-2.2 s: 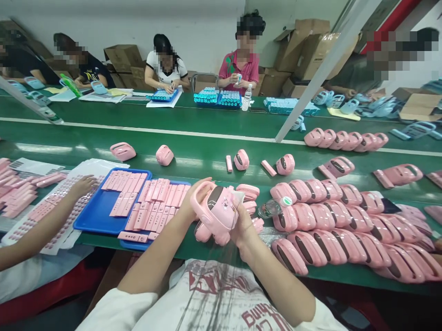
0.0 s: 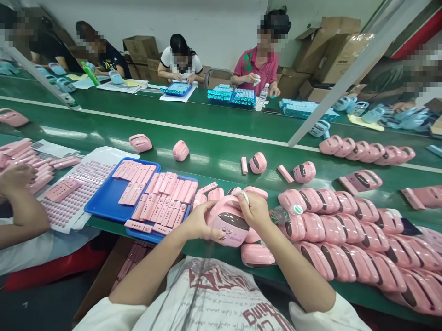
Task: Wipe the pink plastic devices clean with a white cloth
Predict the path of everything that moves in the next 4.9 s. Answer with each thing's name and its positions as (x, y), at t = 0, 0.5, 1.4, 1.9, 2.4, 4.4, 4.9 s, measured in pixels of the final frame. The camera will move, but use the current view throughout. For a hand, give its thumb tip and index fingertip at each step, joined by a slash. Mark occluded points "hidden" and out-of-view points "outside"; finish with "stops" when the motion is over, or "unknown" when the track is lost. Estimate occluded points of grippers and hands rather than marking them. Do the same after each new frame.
white cloth: (243, 198) (239, 178) (212, 188) (195, 194) (255, 194) (269, 230) (271, 226)
pink device with handle: (228, 221) (227, 185) (229, 156) stops
flat pink plastic strip: hidden hidden (174, 184) (191, 195) (221, 214) hidden hidden
left hand: (223, 236)/(224, 206) (194, 205)/(194, 202) (177, 190)/(174, 187) (182, 183)/(206, 186) (219, 222)/(219, 213) unknown
right hand: (238, 194)/(234, 205) (225, 177)/(230, 181) unknown

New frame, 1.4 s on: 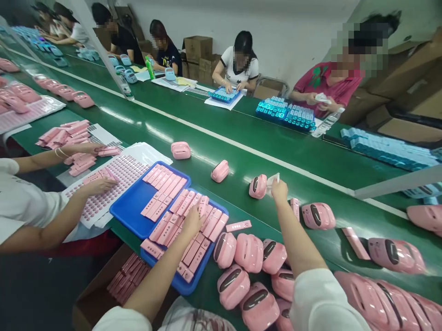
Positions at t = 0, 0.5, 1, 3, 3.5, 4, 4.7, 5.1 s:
white cloth: (267, 263) (241, 268) (341, 308) outside outside outside outside outside
flat pink plastic strip: (202, 206) (222, 238) (276, 320) hidden hidden outside outside outside
left hand: (203, 215)/(200, 209) (227, 245)/(253, 247) outside/(268, 308) unknown

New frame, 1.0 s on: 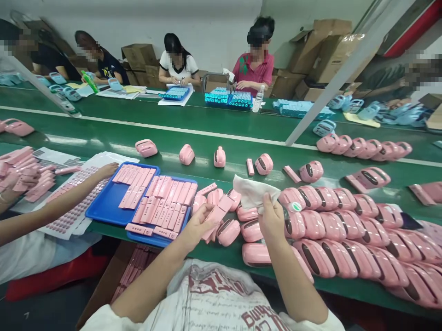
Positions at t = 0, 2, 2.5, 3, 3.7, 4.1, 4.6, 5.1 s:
white cloth: (253, 192) (268, 228) (269, 224) (301, 218) (276, 226) (289, 210) (262, 212) (246, 216)
flat pink plastic strip: (220, 213) hidden hidden (261, 226) (250, 233) (249, 223) (241, 232) (237, 223)
right hand: (265, 197)/(255, 198) (277, 227)/(263, 227) (288, 225)/(270, 224) (310, 227)/(291, 213) (283, 249)/(272, 230) (321, 219)/(302, 204) (269, 233)/(259, 220) (243, 246)/(236, 225)

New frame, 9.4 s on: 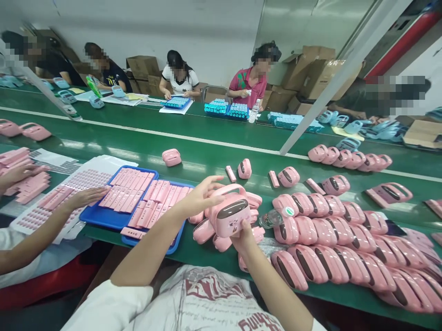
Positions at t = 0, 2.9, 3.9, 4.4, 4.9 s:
white cloth: hidden (352, 234) (226, 217) (229, 226) (261, 205)
pink device with handle: (230, 212) (193, 216) hidden hidden (231, 218)
clear plastic bottle: (276, 217) (301, 223) (275, 210) stops
left hand: (227, 204)/(225, 180) (189, 226)/(185, 214) unknown
right hand: (243, 218)/(230, 200) (345, 216)/(343, 209) (223, 229)/(216, 208) (226, 233)/(216, 220) (253, 206)/(239, 199)

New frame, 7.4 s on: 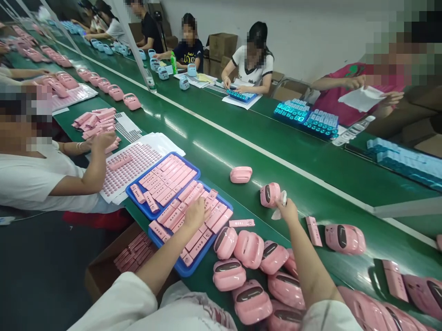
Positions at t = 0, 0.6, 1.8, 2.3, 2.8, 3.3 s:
white cloth: hidden (252, 258) (298, 294) (248, 281) (262, 219) (264, 191)
flat pink plastic strip: (209, 200) (232, 258) (252, 289) (257, 235) (260, 208) hidden
pink device with handle: (241, 175) (241, 175) (241, 175) (241, 175) (241, 175) (255, 178)
left hand: (207, 208)/(205, 203) (234, 272)/(238, 248) (258, 288)/(263, 298) unknown

